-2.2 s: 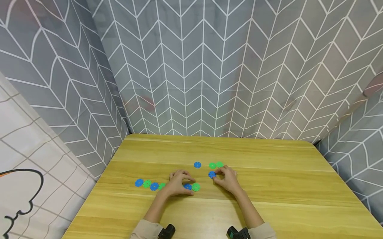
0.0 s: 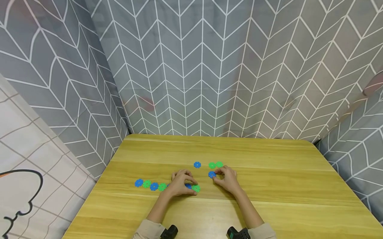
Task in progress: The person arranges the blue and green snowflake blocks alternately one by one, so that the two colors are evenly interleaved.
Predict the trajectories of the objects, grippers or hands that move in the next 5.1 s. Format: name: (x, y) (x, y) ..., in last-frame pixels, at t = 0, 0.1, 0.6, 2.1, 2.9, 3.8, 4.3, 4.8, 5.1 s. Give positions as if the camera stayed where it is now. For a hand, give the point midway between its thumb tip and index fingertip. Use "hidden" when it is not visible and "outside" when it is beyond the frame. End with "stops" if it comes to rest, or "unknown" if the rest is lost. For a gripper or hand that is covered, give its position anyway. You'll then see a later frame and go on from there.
blue snowflake block: (212, 175) (212, 175) (212, 175) (203, 188) stops
right hand: (213, 178) (213, 178) (213, 179) (205, 192) (202, 191) (210, 178) (216, 169) (215, 167) (213, 166)

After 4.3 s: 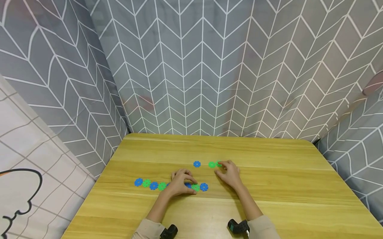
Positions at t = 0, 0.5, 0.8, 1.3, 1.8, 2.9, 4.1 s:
right hand: (216, 169) (215, 166) (213, 165) (217, 166) (220, 169) (222, 171) (221, 174)

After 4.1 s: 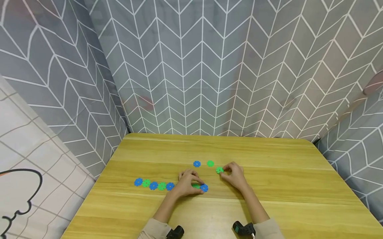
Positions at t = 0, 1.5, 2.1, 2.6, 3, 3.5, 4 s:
green snowflake block: (220, 171) (212, 186) stops
right hand: (221, 174) (213, 189) (209, 189) (211, 187) (209, 174) (199, 166) (203, 171)

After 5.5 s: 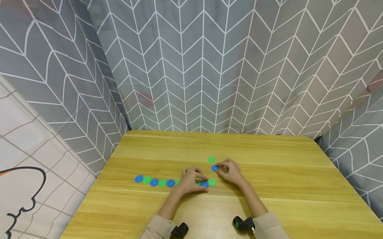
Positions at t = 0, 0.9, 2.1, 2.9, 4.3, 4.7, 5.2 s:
blue snowflake block: (215, 169) (220, 172) (213, 170) (221, 169) (221, 183) stops
right hand: (216, 170) (221, 175) (213, 172) (220, 171) (220, 186) stops

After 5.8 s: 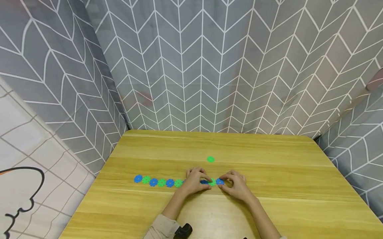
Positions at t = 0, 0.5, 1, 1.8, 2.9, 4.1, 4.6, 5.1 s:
left hand: (211, 188) (211, 188) (206, 188) (208, 187) (199, 176) (206, 184) (217, 188) (219, 188)
right hand: (218, 185) (218, 185) (218, 185) (211, 185) (215, 166) (209, 161) (212, 162) (214, 162)

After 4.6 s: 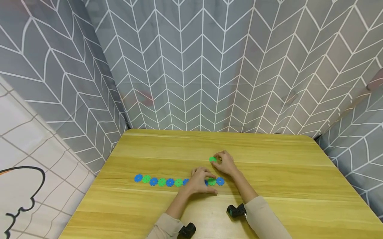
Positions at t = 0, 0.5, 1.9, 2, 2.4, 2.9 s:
green snowflake block: (213, 159) (214, 160) (230, 181) (230, 181) (230, 181) hidden
right hand: (212, 161) (214, 162) (230, 185) stops

